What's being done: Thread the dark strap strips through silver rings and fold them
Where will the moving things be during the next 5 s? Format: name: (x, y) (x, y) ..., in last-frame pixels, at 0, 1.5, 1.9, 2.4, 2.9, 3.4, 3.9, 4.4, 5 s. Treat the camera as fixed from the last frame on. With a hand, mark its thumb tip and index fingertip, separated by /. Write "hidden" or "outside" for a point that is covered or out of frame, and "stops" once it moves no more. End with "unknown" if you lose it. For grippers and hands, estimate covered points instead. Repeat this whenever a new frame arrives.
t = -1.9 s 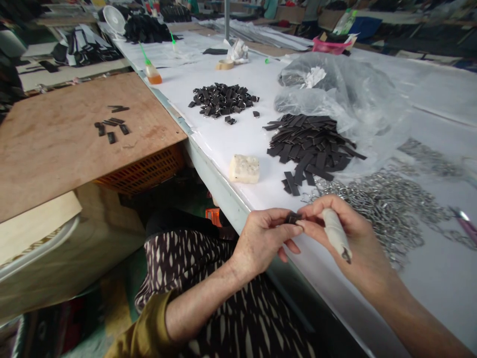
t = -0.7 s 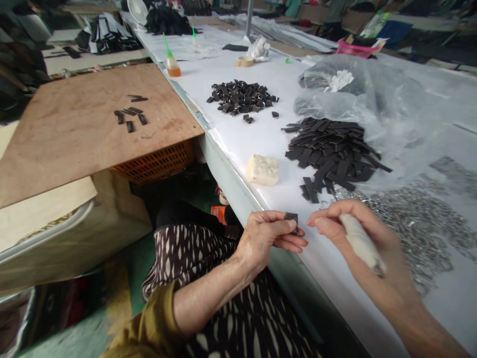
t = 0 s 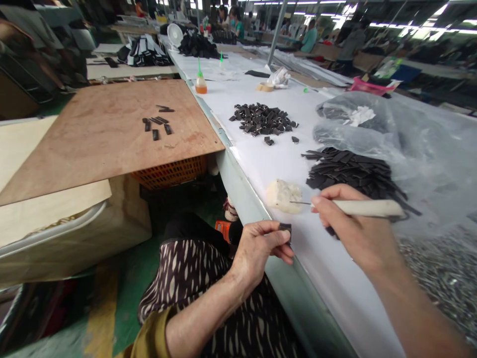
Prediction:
awl with white wrapped handle: (354, 208) (391, 253) (385, 253) (416, 257) (424, 262) (354, 268) (349, 280) (361, 273) (375, 265)
folded dark strap with silver ring: (285, 230) (302, 238) (301, 239) (297, 240) (299, 243) (301, 240) (303, 242) (308, 243) (317, 258)
left hand: (293, 232)/(293, 240) (310, 241)/(308, 250) (307, 239)/(305, 251) (303, 241)/(300, 251) (305, 244)/(299, 252) (308, 246)/(299, 245) (308, 248)/(295, 246) (313, 251)/(304, 248) (317, 257)/(307, 253)
right hand: (315, 198)/(320, 208) (351, 233)/(349, 242) (345, 235)/(343, 243) (381, 238)/(380, 241) (380, 240)/(379, 243) (317, 251)/(320, 242) (314, 253)/(316, 246) (323, 247)/(327, 246) (324, 253)/(334, 247)

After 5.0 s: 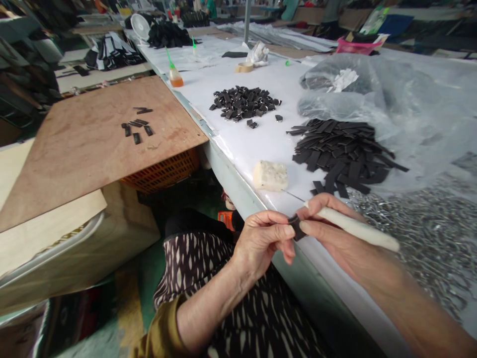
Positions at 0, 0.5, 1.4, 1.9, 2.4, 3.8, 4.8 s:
awl with white wrapped handle: (349, 224) (347, 222) (337, 239) (339, 244) (340, 236) (322, 246) (336, 237)
folded dark strap with silver ring: (297, 228) (298, 229) (290, 216) (291, 218) (290, 219) (284, 214) (293, 222)
left hand: (295, 226)/(288, 225) (296, 227)/(290, 228) (292, 220)/(287, 228) (295, 218)/(290, 228) (300, 222)/(307, 224) (286, 213)/(286, 223) (292, 222)/(295, 229)
right hand: (302, 222)/(312, 215) (303, 225)/(312, 216) (302, 219)/(307, 221) (303, 219)/(307, 221) (305, 218)/(309, 221) (290, 226)/(297, 230) (299, 219)/(306, 219)

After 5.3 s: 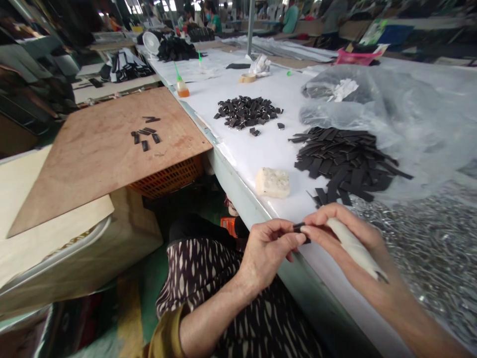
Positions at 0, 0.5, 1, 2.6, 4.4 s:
awl with white wrapped handle: (350, 243) (476, 252) outside (365, 241) outside
folded dark strap with silver ring: (300, 231) (283, 196) (254, 137) stops
dark strap strip: hidden hidden hidden (328, 231) (350, 247)
left hand: (305, 235)/(305, 238) (300, 197)/(299, 198) (364, 240)/(375, 242) (333, 237)/(325, 231) (352, 250)/(345, 246)
right hand: (308, 228)/(318, 231) (410, 224)/(420, 237) (440, 217)/(457, 231) (365, 242)/(349, 231) (399, 237)/(409, 234)

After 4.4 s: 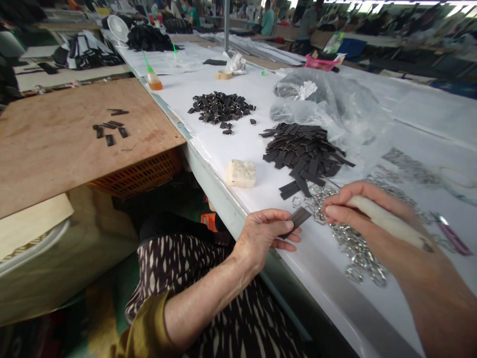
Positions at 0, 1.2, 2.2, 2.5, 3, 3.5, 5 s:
awl with white wrapped handle: (382, 217) (364, 229) (301, 250) (317, 250) (325, 233) stops
dark strap strip: (296, 221) (306, 235) (276, 214) (276, 215) (283, 214) (285, 214) (280, 215)
silver ring: hidden (317, 232) (274, 211) (278, 218) (285, 220) hidden hidden
left hand: (296, 223)/(293, 221) (300, 238)/(305, 238) (276, 217)/(278, 208) (278, 213)/(271, 215) (291, 222)/(289, 222) (283, 221)/(288, 222) (287, 220)/(289, 225)
right hand: (328, 207)/(335, 204) (318, 223)/(324, 226) (292, 234)/(279, 236) (291, 234)/(289, 233) (293, 219)/(299, 219) stops

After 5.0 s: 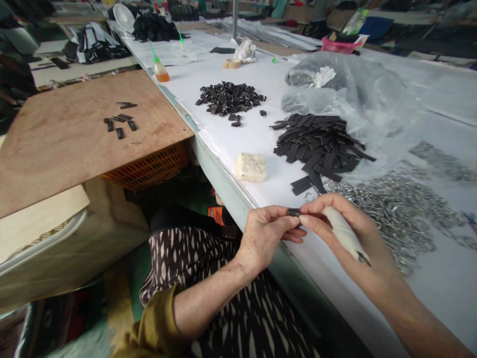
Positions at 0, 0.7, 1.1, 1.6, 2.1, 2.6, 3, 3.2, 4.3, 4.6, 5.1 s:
awl with white wrapped handle: (342, 230) (336, 230) (334, 229) (353, 226) (325, 182) (304, 149) (280, 146) (273, 146) (307, 171) (306, 174) (299, 176)
dark strap strip: (294, 212) (292, 212) (290, 212) (285, 213) (264, 207) (251, 197) (243, 194) (242, 192) (243, 190) stops
left hand: (302, 217)/(304, 223) (301, 215)/(302, 223) (301, 216)/(302, 224) (294, 214)/(295, 222) (271, 206)/(271, 213) (257, 197)/(258, 204) (248, 192)/(251, 198) (247, 192)/(250, 198) (247, 190)/(249, 198) (250, 190)/(253, 195) (248, 188)/(252, 195)
right hand: (306, 217)/(313, 216) (303, 216)/(310, 216) (300, 215)/(307, 215) (310, 208)/(315, 208) unknown

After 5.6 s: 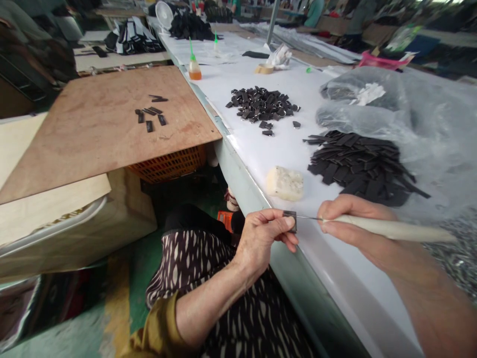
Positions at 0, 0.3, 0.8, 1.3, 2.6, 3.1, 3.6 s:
awl with white wrapped handle: (382, 228) (413, 224) (374, 235) (357, 252) (459, 250) outside outside
dark strap strip: (291, 220) (289, 220) (290, 220) (306, 227) (325, 225) (319, 128) (319, 128)
left hand: (295, 217)/(296, 228) (293, 218)/(293, 230) (295, 220)/(295, 229) (310, 230)/(305, 234) (324, 225)/(320, 221) (325, 140)/(319, 134) (357, 229)/(360, 233)
right hand: (325, 225)/(331, 226) (356, 219)/(363, 215) (317, 212)/(320, 211) (318, 231)/(322, 229) (398, 228)/(385, 229) (441, 215)/(427, 220) (449, 245)/(447, 248)

